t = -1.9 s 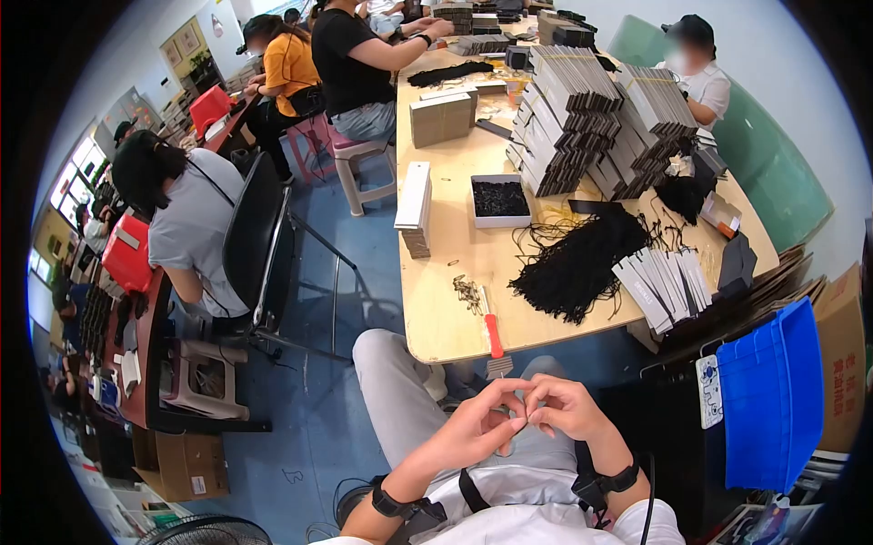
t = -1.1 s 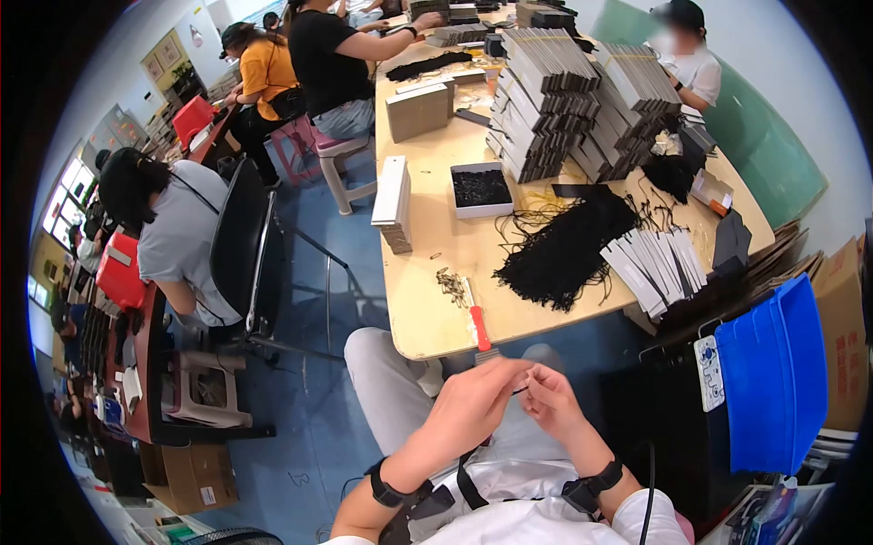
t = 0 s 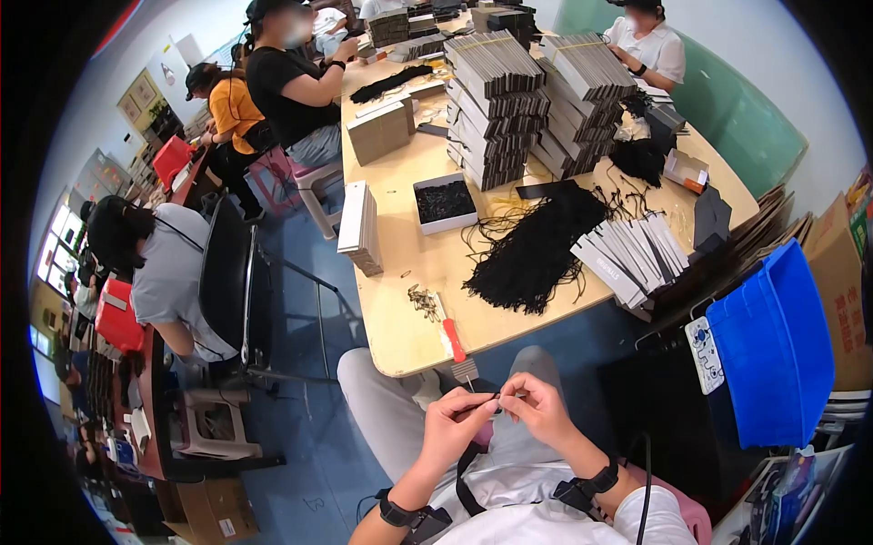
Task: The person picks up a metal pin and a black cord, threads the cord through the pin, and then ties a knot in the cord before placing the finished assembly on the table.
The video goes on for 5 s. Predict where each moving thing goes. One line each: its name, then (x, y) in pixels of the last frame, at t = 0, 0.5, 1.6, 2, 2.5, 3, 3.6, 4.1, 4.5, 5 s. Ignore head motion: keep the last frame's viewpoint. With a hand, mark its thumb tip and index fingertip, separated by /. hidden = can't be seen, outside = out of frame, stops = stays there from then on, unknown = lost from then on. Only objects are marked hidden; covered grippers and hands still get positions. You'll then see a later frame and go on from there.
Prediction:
black cord: (491, 399) (490, 420) (472, 408) (472, 404) (478, 404) (480, 398) (482, 407) (486, 414) (498, 422) (499, 405)
left hand: (492, 402)/(492, 396) (491, 424)/(496, 423) (475, 416)/(474, 410) (471, 410)/(466, 405) (479, 406)/(480, 400) (480, 402)/(483, 398) (481, 411)/(485, 408) (477, 411)/(476, 405) (465, 419)/(469, 415) (452, 404)/(452, 402)
right hand: (501, 399)/(504, 397) (499, 416)/(499, 415) (491, 415)/(491, 405) (489, 406)/(491, 399) (494, 402)/(493, 397) (508, 405)/(495, 388) (502, 406)/(498, 402) (500, 419)/(502, 414) (516, 424)/(517, 420) (541, 400)/(544, 396)

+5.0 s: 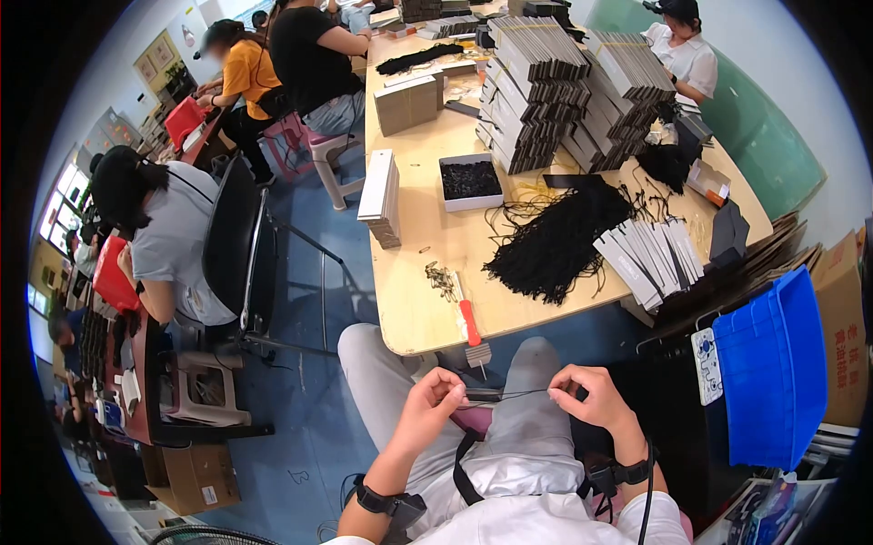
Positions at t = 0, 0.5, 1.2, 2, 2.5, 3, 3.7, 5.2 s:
black cord: (510, 394) (521, 372) (505, 375) (506, 386) (521, 381) (514, 389) hidden (623, 313)
gray paper tag: hidden hidden (480, 364) (477, 401) (490, 400) (499, 400) hidden (598, 286)
left hand: (462, 389)/(462, 387) (467, 375)/(464, 372) (464, 370)/(472, 359) (484, 390)/(477, 383) (484, 391)/(478, 388) (489, 395)/(485, 393) (505, 418)/(530, 402) (457, 301)/(450, 283)
right hand: (554, 392)/(557, 389) (569, 367)/(571, 363) (523, 382)/(523, 377) (524, 393)/(521, 388) (537, 378)/(531, 375) (520, 393)/(521, 386) (517, 426)/(504, 398) (612, 300)/(623, 299)

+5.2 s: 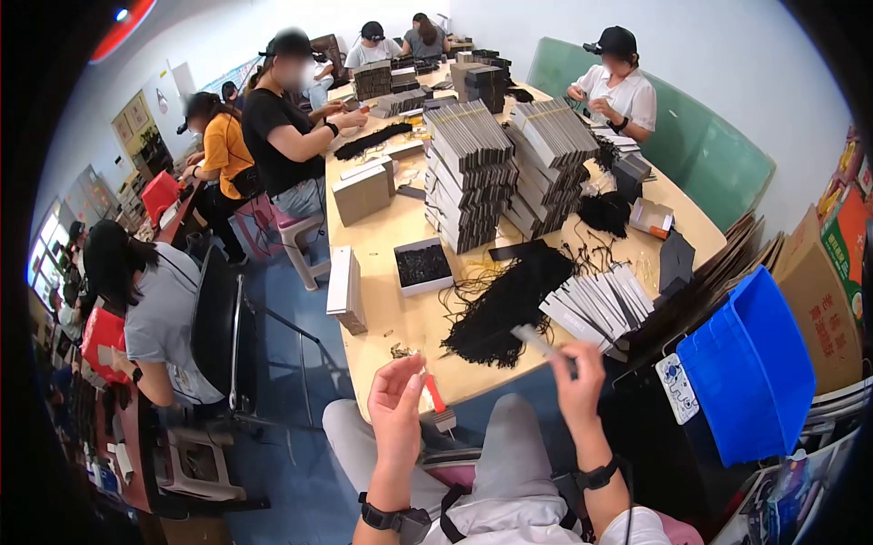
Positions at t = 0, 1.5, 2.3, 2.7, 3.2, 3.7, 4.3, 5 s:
black cord: hidden (491, 345) (437, 385) (434, 410) (434, 407) (438, 414) (436, 412) (440, 396)
small metal safety pin: hidden (395, 369) (409, 386) (421, 406) (425, 407) (433, 411) (432, 405) (429, 422)
left hand: (415, 379)/(408, 364) (392, 373)/(386, 373) (408, 395)/(405, 386) (420, 410)/(406, 394) (427, 414)/(411, 398) (432, 419)/(417, 401) (427, 408)/(429, 404) (420, 422)/(417, 422)
right hand: (556, 356)/(565, 353) (490, 344)/(492, 338) (446, 390)/(450, 387) (441, 412)/(445, 410) (442, 409)/(445, 405) (444, 410)/(445, 406) (441, 409)/(442, 406) (464, 406)/(458, 395)

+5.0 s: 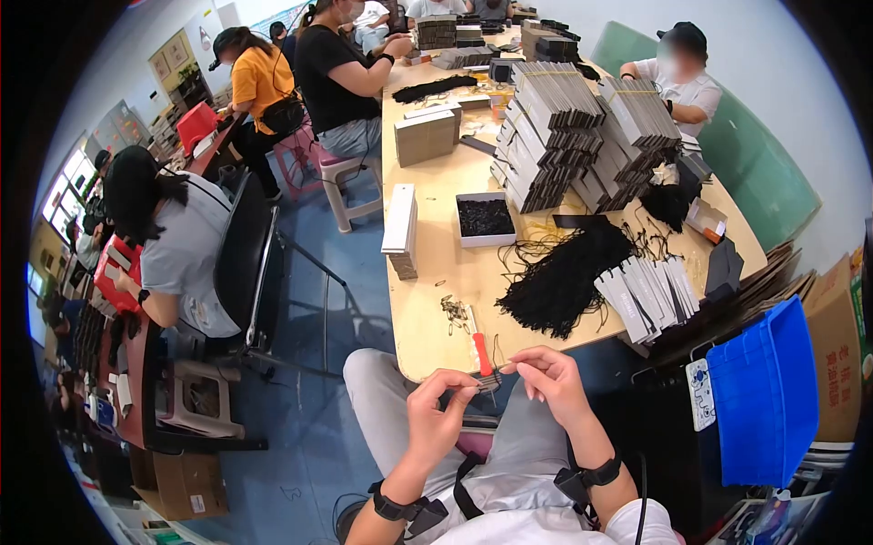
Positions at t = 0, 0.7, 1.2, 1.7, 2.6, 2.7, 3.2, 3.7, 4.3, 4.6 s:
black cord: (496, 358) (493, 374) (490, 396) (489, 414) (500, 409) (500, 408) (501, 414) (505, 415) (502, 422) (501, 412)
left hand: (471, 384)/(468, 384) (470, 391)/(469, 387) (485, 399)/(486, 395) (479, 400)/(486, 399) (497, 412)/(497, 407) (497, 412)/(497, 409) (495, 412)/(493, 412) (496, 416)/(494, 414) (501, 422)/(500, 423) (487, 405)/(489, 408)
right hand: (519, 373)/(514, 360) (505, 366)/(508, 365) (495, 404)/(501, 397) (494, 411)/(498, 402) (504, 414)/(506, 406) (503, 414)/(505, 405) (509, 414)/(512, 404) (506, 414)/(509, 407) (503, 422)/(509, 414) (514, 409)/(517, 404)

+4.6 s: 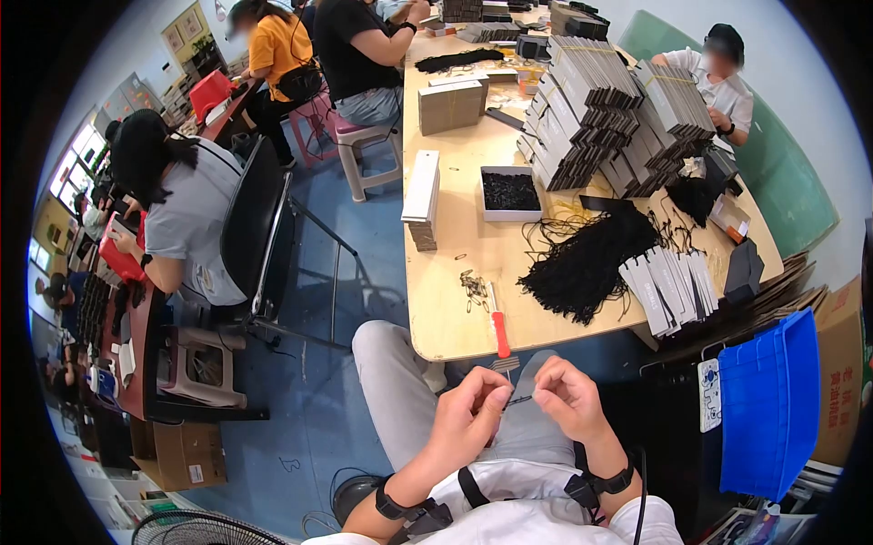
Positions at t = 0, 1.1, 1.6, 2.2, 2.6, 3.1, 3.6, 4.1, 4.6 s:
black cord: (520, 399) (510, 406) (507, 413) (508, 413) (505, 403) (512, 391) (511, 394) (507, 392) (520, 393)
left hand: (507, 391)/(507, 394) (515, 413)/(518, 409) (514, 420)/(515, 415) (519, 420)/(518, 412) (512, 410)/(514, 403) (519, 395)/(517, 385) (517, 394)/(515, 388) stops
right hand: (534, 396)/(537, 391) (529, 403)/(531, 400) (528, 412)/(526, 405) (530, 408)/(532, 401) (528, 404)/(532, 396) (530, 396)/(536, 389) (534, 393)/(539, 386) (532, 396)/(530, 383) (539, 399)/(539, 389)

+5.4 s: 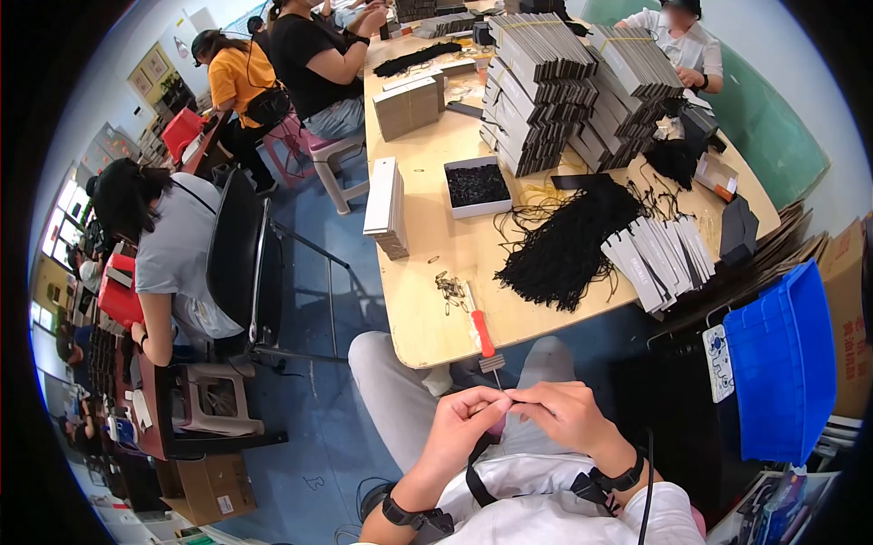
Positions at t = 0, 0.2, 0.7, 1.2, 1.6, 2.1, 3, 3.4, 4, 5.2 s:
black cord: (507, 396) (511, 403) (517, 421) (499, 409) (493, 410) (485, 427) (521, 375) (526, 380) (524, 387) (527, 423)
gray paper tag: hidden hidden hidden hidden hidden hidden (495, 370) (497, 375) (490, 399) (508, 427)
left hand: (504, 400)/(510, 398) (499, 399)/(500, 391) (487, 418)/(497, 410) (450, 407)/(449, 395) (429, 399)/(433, 394) (413, 411)/(422, 396) (484, 378)/(487, 369) (487, 377)/(491, 371) (498, 396)/(493, 394) (529, 435)/(518, 423)
right hand: (516, 409)/(514, 395) (523, 408)/(525, 401) (537, 425)/(535, 419) (539, 416)/(540, 406) (540, 413)/(543, 406) (538, 423)/(541, 417) (547, 375)/(546, 372) (548, 380)/(547, 376) (545, 387)/(544, 385) (536, 429)/(533, 407)

